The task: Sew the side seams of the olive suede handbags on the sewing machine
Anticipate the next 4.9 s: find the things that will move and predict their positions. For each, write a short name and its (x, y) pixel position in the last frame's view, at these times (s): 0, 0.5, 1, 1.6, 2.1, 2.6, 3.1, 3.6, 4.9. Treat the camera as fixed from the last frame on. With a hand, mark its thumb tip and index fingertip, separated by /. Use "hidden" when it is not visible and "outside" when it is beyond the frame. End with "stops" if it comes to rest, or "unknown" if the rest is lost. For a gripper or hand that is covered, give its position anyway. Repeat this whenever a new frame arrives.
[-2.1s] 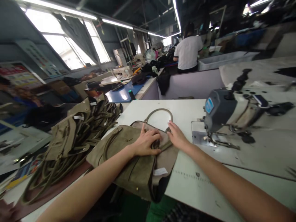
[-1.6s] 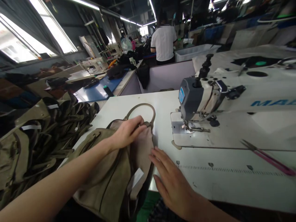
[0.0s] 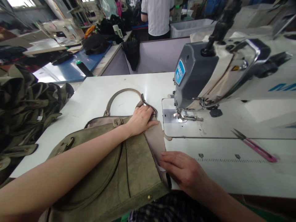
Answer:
olive suede handbag: (111, 170) (112, 170) (110, 170) (131, 147) (134, 146) (134, 143) (134, 134) (130, 155) (137, 151)
left hand: (157, 123)/(152, 115) (156, 122)/(150, 120) (156, 122)/(155, 120) (173, 111)/(173, 107) (173, 112)/(172, 110) (171, 110)/(171, 109) (160, 120)/(170, 120) outside (158, 157)/(180, 143)
right hand: (171, 165)/(159, 166) (173, 190)/(156, 169) (172, 181)/(158, 173) (182, 158)/(171, 153) (191, 158)/(177, 153) (191, 154)/(175, 148) (186, 150)/(172, 139) (194, 156)/(176, 149) (193, 193)/(178, 187)

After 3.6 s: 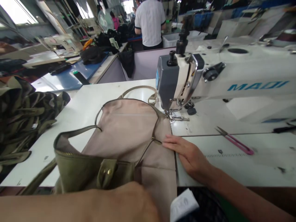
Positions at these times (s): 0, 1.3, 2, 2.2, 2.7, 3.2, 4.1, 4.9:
olive suede handbag: (118, 154) (125, 151) (125, 137) (126, 132) (124, 123) (125, 130) (126, 142) (125, 143)
left hand: outside/(158, 221) (147, 156)/(167, 141) (166, 157)/(170, 148) (165, 152)/(166, 144) (159, 120)/(149, 119) (160, 189)/(167, 184) (147, 144)/(164, 128) (145, 142)/(163, 129)
right hand: (179, 152)/(162, 146) (176, 186)/(164, 183) (178, 169)/(169, 170) (178, 159)/(168, 160) (173, 136)/(165, 136) (174, 136)/(163, 132) (172, 141)/(166, 136) (172, 144)/(165, 144)

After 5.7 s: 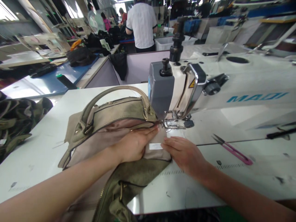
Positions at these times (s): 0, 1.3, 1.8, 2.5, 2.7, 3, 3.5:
olive suede handbag: (116, 148) (113, 159) (118, 159) (118, 151) (117, 151) (121, 136) (120, 122)
left hand: (143, 146)/(159, 129) (176, 178)/(182, 164) (158, 151)/(165, 139) (149, 199)/(165, 169) (136, 180)/(160, 168) (142, 161)/(155, 152) (142, 139)/(154, 132)
right hand: (171, 148)/(163, 147) (171, 193)/(164, 196) (181, 195)/(166, 195) (183, 175)/(167, 168) (184, 174)/(167, 169) (177, 160)/(162, 154) (172, 147)/(162, 134)

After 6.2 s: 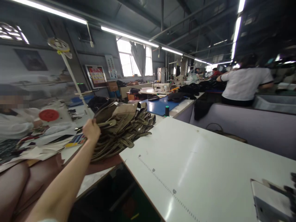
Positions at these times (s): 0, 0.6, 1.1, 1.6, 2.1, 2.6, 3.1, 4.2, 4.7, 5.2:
olive suede handbag: (113, 117) (193, 164) (193, 164) (161, 160) (185, 207) (183, 203) (187, 205) (190, 196) (187, 195) (187, 199)
left hand: (101, 120)/(98, 119) outside/(191, 188) (138, 187)/(143, 190) (200, 78)/(198, 71) (251, 218)/(240, 197) (212, 184)/(223, 180) (226, 198)/(258, 221) (242, 205)/(243, 198) (243, 204)/(234, 189) (241, 200)/(237, 193)

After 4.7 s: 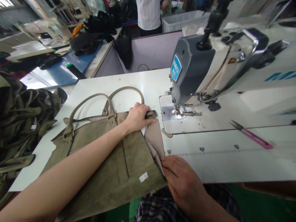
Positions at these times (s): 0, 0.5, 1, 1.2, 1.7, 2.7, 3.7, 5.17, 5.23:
olive suede handbag: (106, 162) (107, 165) (128, 132) (132, 144) (134, 145) (131, 151) (126, 158) (133, 128) (133, 126)
left hand: (155, 121)/(149, 116) (152, 120)/(150, 117) (163, 100)/(162, 98) (171, 108)/(169, 105) (172, 107)/(171, 105) (158, 146)/(159, 150) (162, 135)/(171, 124) (164, 117)/(172, 114) (162, 114)/(172, 111)
right hand: (169, 173)/(156, 171) (163, 180)/(155, 177) (183, 142)/(176, 145) (188, 158)/(178, 159) (195, 161)/(182, 158) (196, 162)/(179, 153) (195, 191)/(184, 191) (193, 142)/(182, 143) (192, 138)/(181, 140)

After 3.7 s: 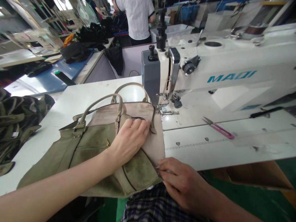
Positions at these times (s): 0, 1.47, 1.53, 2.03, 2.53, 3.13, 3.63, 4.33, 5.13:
olive suede handbag: (104, 154) (115, 128) (115, 126) (114, 117) (114, 145) (119, 155) (116, 152) (117, 148) (116, 149)
left hand: (141, 133)/(150, 123) (145, 117)/(153, 114) (144, 114)/(153, 112) unknown
right hand: (166, 180)/(157, 181) (167, 137)/(158, 139) (166, 134)/(158, 136) (163, 126)/(157, 128) (164, 141)/(156, 143) (166, 137)/(161, 135) (168, 139)/(161, 129) (155, 130)/(145, 130) (167, 138)/(156, 133)

